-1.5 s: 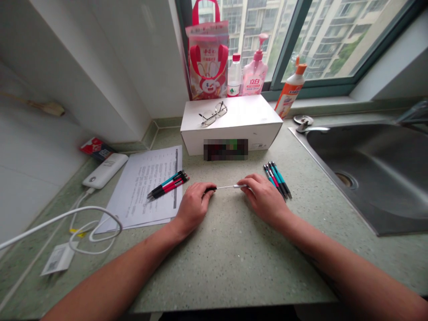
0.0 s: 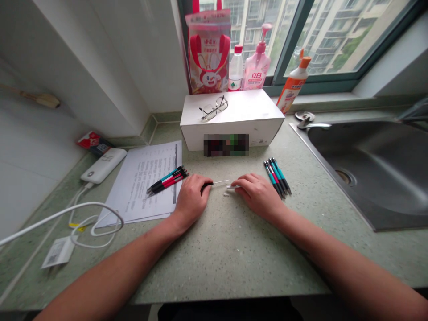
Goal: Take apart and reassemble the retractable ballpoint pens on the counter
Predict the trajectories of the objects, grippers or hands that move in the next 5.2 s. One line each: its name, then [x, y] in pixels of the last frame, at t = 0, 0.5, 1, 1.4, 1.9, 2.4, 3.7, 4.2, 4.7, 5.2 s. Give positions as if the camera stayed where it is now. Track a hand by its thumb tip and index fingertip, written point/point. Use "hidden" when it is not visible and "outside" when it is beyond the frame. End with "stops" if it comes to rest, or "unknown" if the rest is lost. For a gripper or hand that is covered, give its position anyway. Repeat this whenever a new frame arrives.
black grip section of white pen: [208, 184] [213, 187] [214, 188] [217, 191] [219, 195] [223, 198] [229, 192] [230, 193] [232, 200] [229, 215]
thin ink refill of white pen: [222, 182] [228, 185] [231, 184] [232, 194] [232, 205] [229, 208] stops
left hand: [209, 186]/[212, 185] [215, 189]/[218, 187] [214, 190]/[219, 188] [216, 193]/[221, 192] [219, 196]/[223, 195] [227, 202]/[225, 198] [221, 194]/[222, 193] [222, 195]/[223, 196] [217, 193]/[218, 194] [215, 193]/[215, 194]
right hand: [236, 187]/[232, 187] [234, 189]/[230, 180] [245, 180]/[241, 183] [246, 187]/[242, 191] [245, 198]/[244, 200] [230, 200]/[232, 201] [230, 196]/[231, 192] [229, 198]/[226, 194] [231, 204]/[227, 201] [232, 217]/[229, 214]

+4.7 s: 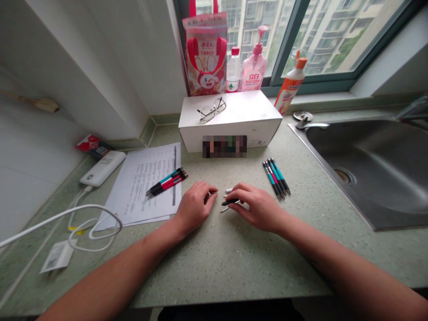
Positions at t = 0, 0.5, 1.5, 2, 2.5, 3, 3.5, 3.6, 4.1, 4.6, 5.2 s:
black grip section of white pen: [231, 202] [229, 216] [231, 197] [230, 198] [231, 198] [228, 197] [230, 197] [230, 197] [227, 196] [236, 209] [234, 218]
left hand: [216, 195]/[217, 195] [214, 194]/[214, 195] [223, 200]/[224, 198] [223, 200]/[224, 198] [224, 201]/[225, 199] [224, 201]/[225, 198] [223, 200]/[225, 197] [223, 201]/[225, 197] [223, 199]/[223, 197] [229, 211]/[229, 209] [226, 203]/[225, 204]
right hand: [230, 205]/[226, 202] [231, 218]/[229, 216] [229, 200]/[232, 198] [230, 199]/[231, 198] [228, 202]/[229, 197] [229, 200]/[229, 199] [229, 202]/[228, 195] [230, 200]/[229, 196] [230, 199]/[228, 196] [234, 196]/[234, 198] [237, 203]/[238, 204]

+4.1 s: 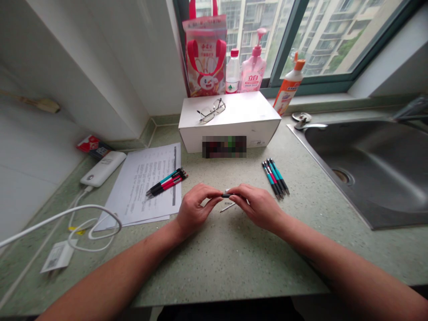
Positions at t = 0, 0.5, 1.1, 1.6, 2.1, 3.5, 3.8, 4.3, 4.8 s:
white pen barrel: [228, 190] [228, 190] [228, 190] [228, 190] [228, 190] [240, 182] [249, 175] [244, 179] [243, 180]
black grip section of white pen: [227, 195] [236, 209] [234, 217] stops
thin ink refill of white pen: [228, 207] [228, 207] [230, 207] [233, 203] [229, 203] [239, 210] [232, 192] [224, 182] [225, 184]
left hand: [223, 199]/[223, 196] [229, 210]/[229, 208] [226, 203]/[225, 204] [221, 203]/[220, 205] [224, 202]/[223, 204] [225, 202]/[224, 202] [214, 189]/[214, 191] [207, 183]/[206, 185] [211, 186]/[209, 188]
right hand: [229, 199]/[228, 195] [234, 196]/[233, 198] [237, 202]/[238, 204] [244, 198]/[245, 202] [235, 200]/[236, 202] [239, 184]/[235, 180] [249, 176]/[241, 173] [245, 179]/[238, 178] [242, 182]/[236, 180]

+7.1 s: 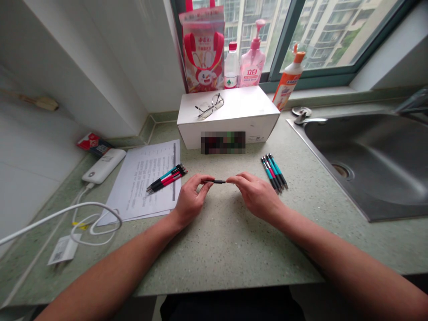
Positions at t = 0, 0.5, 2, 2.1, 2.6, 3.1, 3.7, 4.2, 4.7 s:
left hand: [212, 183]/[214, 181] [215, 187]/[217, 185] stops
right hand: [239, 184]/[226, 182] [235, 187]/[228, 186] [228, 189]/[229, 190] [228, 189]/[229, 190] [229, 189]/[229, 190] [229, 189]/[230, 190] [230, 189]/[230, 190] [235, 180]/[233, 179] [241, 170]/[239, 157]

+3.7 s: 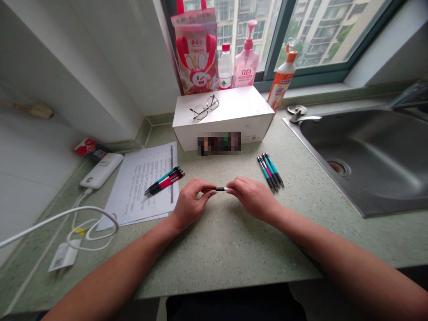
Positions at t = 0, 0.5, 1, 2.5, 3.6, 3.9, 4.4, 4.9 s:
white pen barrel: [228, 189] [227, 182] [229, 176] [258, 164] stops
black grip section of white pen: [219, 189] [214, 184] [214, 185] hidden hidden [265, 180] stops
red pen barrel: [169, 182] [169, 182] [169, 182] [169, 182] [182, 180] [198, 181] [223, 184] [222, 185]
black grip section of red pen: [156, 190] [156, 190] [156, 190] [156, 190] hidden hidden [205, 186] [207, 188]
left hand: [215, 191]/[215, 189] [210, 188]/[211, 187] [212, 190]/[211, 190] [212, 191]/[213, 185] [179, 180]/[179, 182] [198, 184]/[196, 184] [210, 188]/[211, 186] [209, 183]/[209, 190]
right hand: [226, 190]/[227, 191] [230, 181]/[229, 180] [236, 171]/[234, 158] [259, 171]/[259, 163] [239, 178]/[237, 174] [226, 191]/[223, 181] [233, 177]/[236, 188] [236, 176]/[234, 180]

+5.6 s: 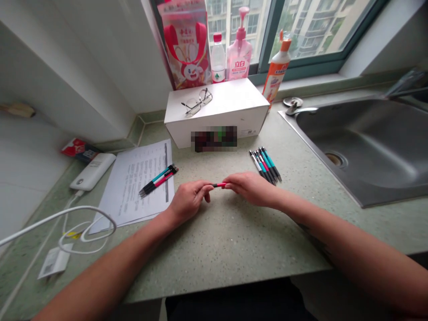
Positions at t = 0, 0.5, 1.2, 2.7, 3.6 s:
red pen barrel: [224, 185] [219, 184] [221, 183] [226, 174] [223, 179]
black grip section of red pen: [215, 185] [213, 184] [213, 185] [207, 180] [198, 176]
left hand: [212, 186]/[215, 188] [211, 184]/[213, 185] [212, 184]/[214, 188] [204, 181]/[208, 180] [198, 178]/[201, 174]
right hand: [224, 185]/[222, 189] [222, 186]/[220, 186] [222, 187]/[221, 184] [229, 176]/[227, 176] [233, 176]/[225, 177]

